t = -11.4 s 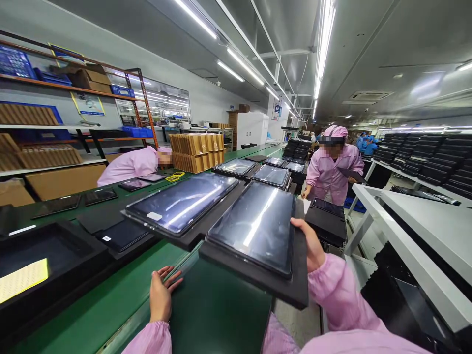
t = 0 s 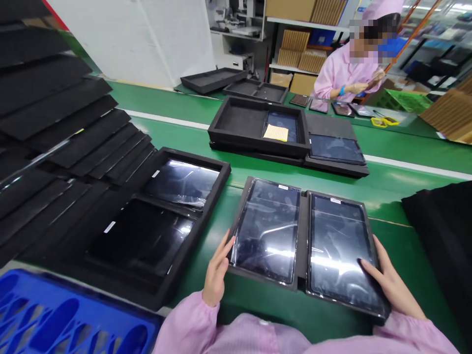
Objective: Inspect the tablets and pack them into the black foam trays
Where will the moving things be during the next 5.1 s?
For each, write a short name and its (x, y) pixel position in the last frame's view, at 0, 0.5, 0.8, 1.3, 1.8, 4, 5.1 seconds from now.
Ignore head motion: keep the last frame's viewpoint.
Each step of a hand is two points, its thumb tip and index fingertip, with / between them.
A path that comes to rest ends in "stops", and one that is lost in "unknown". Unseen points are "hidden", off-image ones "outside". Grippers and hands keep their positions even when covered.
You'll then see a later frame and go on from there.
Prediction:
flat black foam tray: (303, 241) (288, 237) stops
black tablet: (268, 231) (254, 233) (253, 228) stops
clear protective film: (268, 231) (254, 233) (253, 232) (245, 216) (249, 228) hidden hidden
left hand: (225, 256)/(234, 238) (222, 273)/(226, 250) (223, 270)/(227, 265) (208, 252)/(210, 257) (221, 253)/(215, 239) (217, 251)/(209, 235) unknown

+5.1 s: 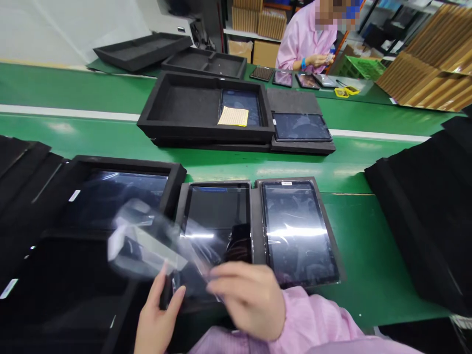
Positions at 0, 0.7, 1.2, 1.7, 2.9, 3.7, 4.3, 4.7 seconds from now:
clear protective film: (297, 231) (297, 231) (297, 231) (283, 219) hidden (220, 275) (291, 233) (292, 232)

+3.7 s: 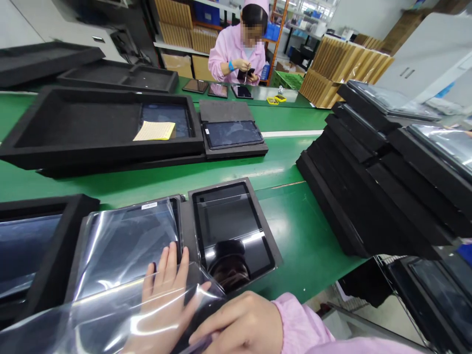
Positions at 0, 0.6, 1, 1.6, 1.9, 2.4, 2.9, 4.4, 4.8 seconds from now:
black tablet: (131, 265) (131, 265) (131, 265) (136, 275) (128, 281) (120, 286) (123, 298) (87, 316) (148, 237)
black tablet: (232, 236) (232, 236) (232, 236) (226, 242) (218, 245) (229, 239) (143, 290) (133, 282) (170, 228)
clear protective film: (130, 262) (130, 262) (130, 262) (137, 274) (130, 279) (123, 284) (124, 297) (79, 315) (137, 247)
clear protective film: (118, 320) (228, 237) (231, 237) (229, 238) (223, 240) (234, 233) (158, 275) hidden hidden
left hand: (201, 279)/(185, 250) (200, 279)/(189, 247) (193, 277)/(173, 248) (111, 312)/(91, 295) (90, 320)/(75, 300) (69, 312)/(91, 293) (81, 309)/(107, 292) unknown
right hand: (210, 352)/outside (252, 270)/(241, 257) (267, 252)/(266, 243) (240, 251)/(256, 232) (237, 247)/(252, 233) (259, 242)/(262, 217) (180, 276)/(191, 246) outside/(96, 291) (131, 288)/(136, 222)

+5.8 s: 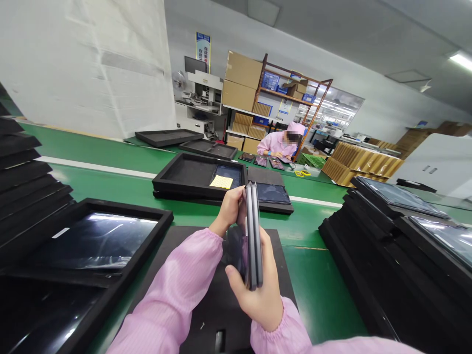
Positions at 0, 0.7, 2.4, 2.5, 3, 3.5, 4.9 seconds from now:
black tablet: (257, 235) (258, 240) (267, 237) (266, 236) (266, 236) (254, 231) (255, 243)
right hand: (230, 265)/(250, 224) (226, 285)/(247, 226) (269, 253)/(259, 240) (265, 254)/(257, 239) (268, 253)/(258, 238) (237, 279)/(248, 229) (246, 317)/(257, 240)

